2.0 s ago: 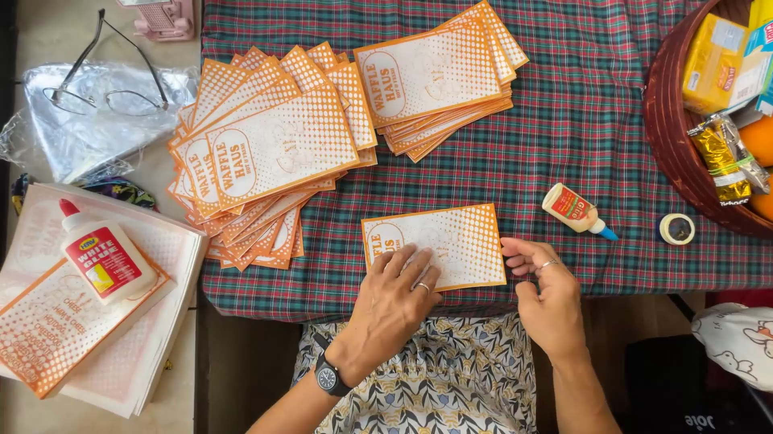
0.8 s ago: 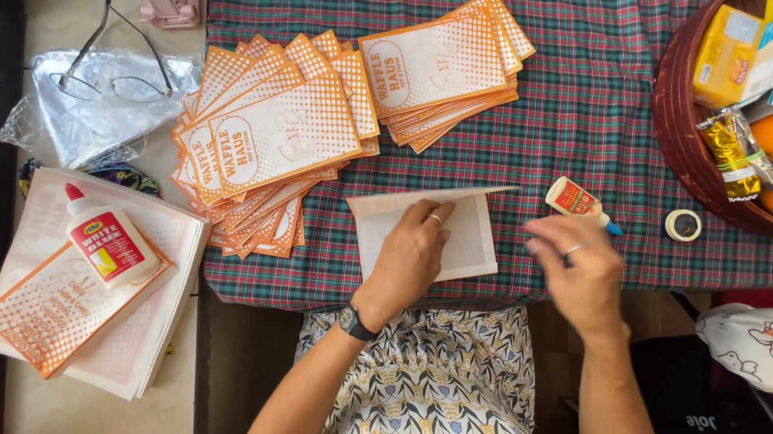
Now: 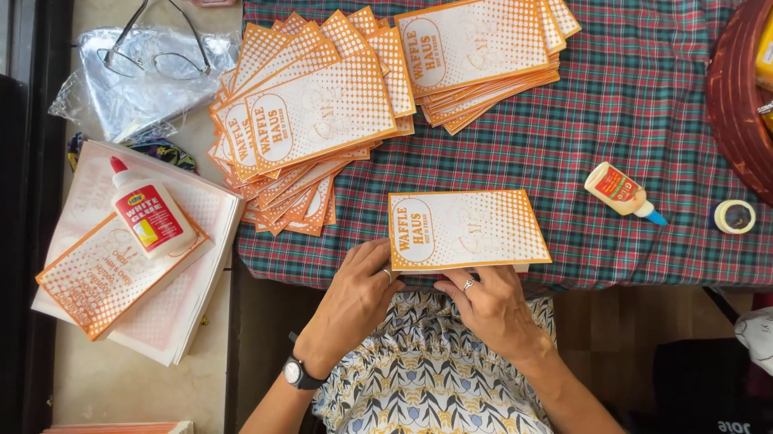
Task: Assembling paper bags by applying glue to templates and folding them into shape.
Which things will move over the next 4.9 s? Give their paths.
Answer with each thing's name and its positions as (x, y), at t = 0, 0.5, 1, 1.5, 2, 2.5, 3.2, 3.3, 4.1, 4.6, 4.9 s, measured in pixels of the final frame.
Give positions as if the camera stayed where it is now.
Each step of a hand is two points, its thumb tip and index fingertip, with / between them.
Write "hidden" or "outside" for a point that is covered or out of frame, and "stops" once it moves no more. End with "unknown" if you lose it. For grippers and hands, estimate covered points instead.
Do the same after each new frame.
left hand: (402, 279)/(403, 275) (398, 271)/(397, 269) (398, 269)/(395, 266) (395, 267)/(389, 271) (395, 270)/(387, 274) (396, 268)/(391, 266) (391, 268)/(391, 260) (415, 269)/(398, 256) (396, 270)/(389, 272) (395, 270)/(390, 272) (402, 264)/(397, 262)
right hand: (438, 280)/(435, 265) (421, 271)/(427, 274) (415, 263)/(438, 278) (419, 267)/(429, 271) (416, 263)/(427, 260) (416, 264)/(426, 258) (420, 261)/(440, 265) (428, 263)/(448, 267) (433, 260)/(451, 263) (429, 263)/(446, 266) (419, 261)/(432, 251)

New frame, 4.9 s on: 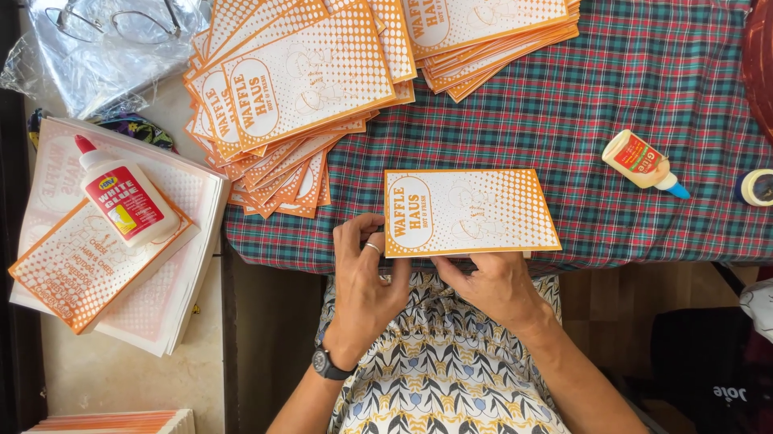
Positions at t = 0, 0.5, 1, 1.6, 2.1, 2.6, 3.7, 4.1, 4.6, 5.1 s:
small glue bottle with blue tip: (641, 163) (641, 163) (641, 163) (641, 163) (641, 163) (641, 163) (602, 215) (594, 182) (597, 243) (595, 237)
left hand: (404, 249)/(398, 247) (383, 254)/(384, 251) (424, 252)/(405, 249) (408, 254)/(402, 241) (364, 257)/(385, 244) (400, 281)/(428, 269) (521, 266)/(499, 175) (521, 273)/(500, 176) (520, 282)/(503, 176) (518, 271)/(500, 174)
right hand: (424, 246)/(438, 236) (445, 252)/(447, 236) (459, 263)/(455, 238) (485, 265)/(492, 246) (486, 265)/(494, 243) (511, 242)/(504, 201) (583, 216)/(600, 198) (585, 179)/(603, 170) (588, 240)/(597, 232) (589, 237)/(601, 228)

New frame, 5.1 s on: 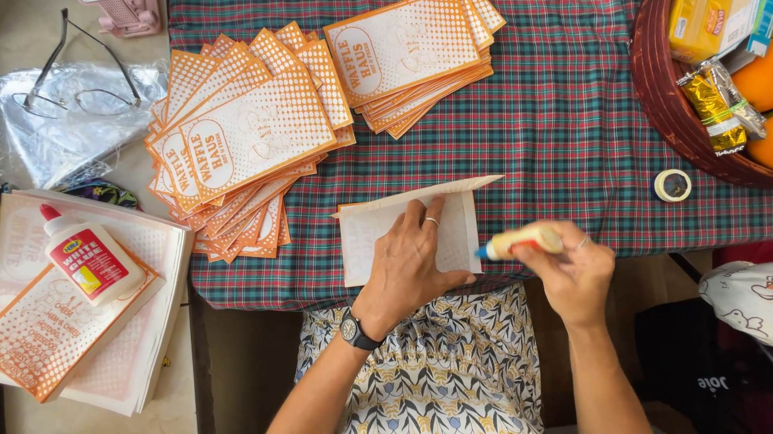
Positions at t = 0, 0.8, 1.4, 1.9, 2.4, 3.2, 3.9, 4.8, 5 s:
small glue bottle with blue tip: (523, 242) (465, 279) (398, 282) (538, 198) (522, 208) stops
left hand: (465, 281)/(437, 196) (427, 248)/(437, 209) (425, 218)/(440, 211) (405, 315)/(414, 326) (350, 293)/(367, 275) (352, 294)/(364, 277) (335, 281)/(354, 264) (337, 285)/(359, 267) (370, 288)/(360, 267)
right hand: (520, 243)/(528, 234) (460, 281)/(468, 267) (421, 282)/(425, 260) (546, 190)/(555, 166) (460, 283)/(458, 274) (459, 281)/(459, 277) (461, 278)/(459, 274) (464, 279)/(460, 282) (462, 279)/(458, 283)

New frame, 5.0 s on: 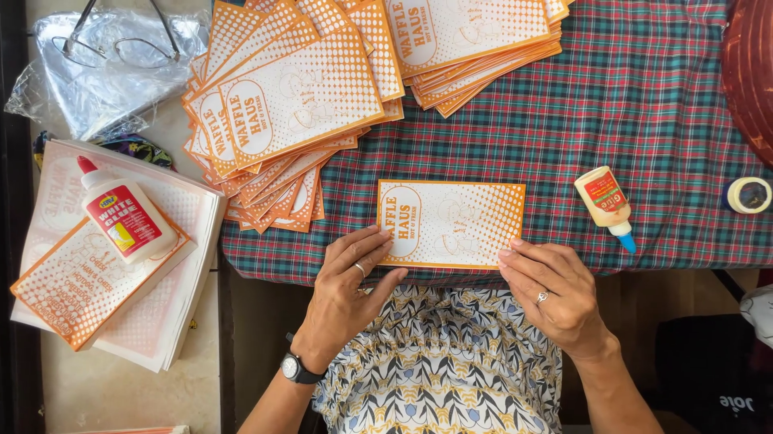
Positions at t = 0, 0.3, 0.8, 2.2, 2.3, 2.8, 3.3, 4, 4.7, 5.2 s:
orange and white paper bag template: (449, 225) (448, 223) (451, 225) (429, 254) (346, 186) (285, 105) stops
orange and white paper bag template: (471, 30) (471, 30) (471, 30) (452, 8) (460, 36) (443, 225) (450, 228) (455, 230) (448, 216) (463, 220)
left hand: (403, 269)/(396, 246) (398, 264)/(392, 243) (394, 258)/(390, 243) (401, 250)/(441, 217) (322, 178)/(350, 140) (432, 212)/(415, 181) (443, 264)/(445, 263) (455, 268)/(431, 262) (420, 242)/(464, 208) (404, 235)/(409, 253)
right hand: (502, 269)/(498, 272) (502, 269)/(502, 262) (501, 269)/(518, 191) (506, 67)/(460, 11) (501, 76)/(472, 48) (523, 247)/(499, 211) (556, 257)/(537, 221) (566, 249)/(537, 256) (549, 232)/(522, 207) (424, 278)/(425, 254)

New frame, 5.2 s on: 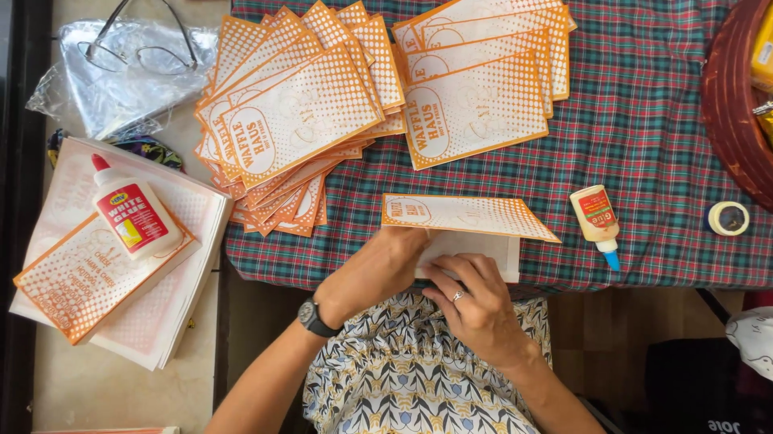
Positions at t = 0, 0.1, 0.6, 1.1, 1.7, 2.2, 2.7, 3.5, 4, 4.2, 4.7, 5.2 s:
left hand: (405, 246)/(410, 264) (396, 248)/(430, 226) (393, 288)/(396, 264) (394, 280)/(386, 264) (396, 275)/(382, 285) (396, 277)/(385, 286) (398, 273)/(388, 279) (413, 280)/(404, 246) (387, 274)/(384, 267) (386, 273)/(385, 277) (386, 268)/(382, 278) (382, 268)/(391, 265)
right hand: (423, 289)/(425, 265) (426, 286)/(427, 266) (402, 277)/(405, 266) (400, 267)/(423, 277) (399, 267)/(420, 271) (393, 266)/(415, 267) (392, 269)/(415, 266) (430, 273)/(432, 255) (418, 272)/(431, 265) (414, 269)/(430, 266) (405, 264)/(433, 271) (414, 268)/(428, 257)

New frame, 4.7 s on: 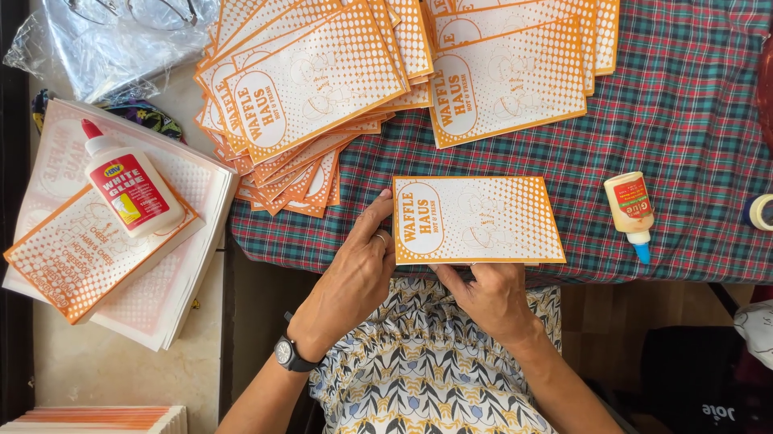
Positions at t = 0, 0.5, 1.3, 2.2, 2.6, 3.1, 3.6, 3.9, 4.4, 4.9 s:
orange and white paper bag template: (475, 221) (476, 222) (481, 220) (473, 214) (471, 200) (470, 203) (471, 194) (469, 200) (474, 186) (479, 168)
small glue bottle with blue tip: (630, 210) (630, 210) (630, 210) (631, 208) (647, 211) (604, 191) (588, 251) (613, 264) (535, 256) (446, 240)
left hand: (398, 252)/(394, 262) (394, 251)/(403, 248) (402, 253)/(407, 236) (408, 250)/(434, 263) (516, 218)/(518, 169) (515, 258)/(518, 169) (514, 271)/(513, 165) (516, 248)/(518, 168) (503, 200)/(514, 176) (508, 156)/(502, 182)
right hand: (421, 250)/(451, 258) (430, 253)/(445, 242) (502, 249)/(499, 234) (625, 214)/(667, 189) (646, 221)/(684, 199) (603, 191)/(625, 181) (588, 254)/(610, 242) (617, 267)/(645, 258) (535, 264)/(551, 248) (450, 250)/(466, 231)

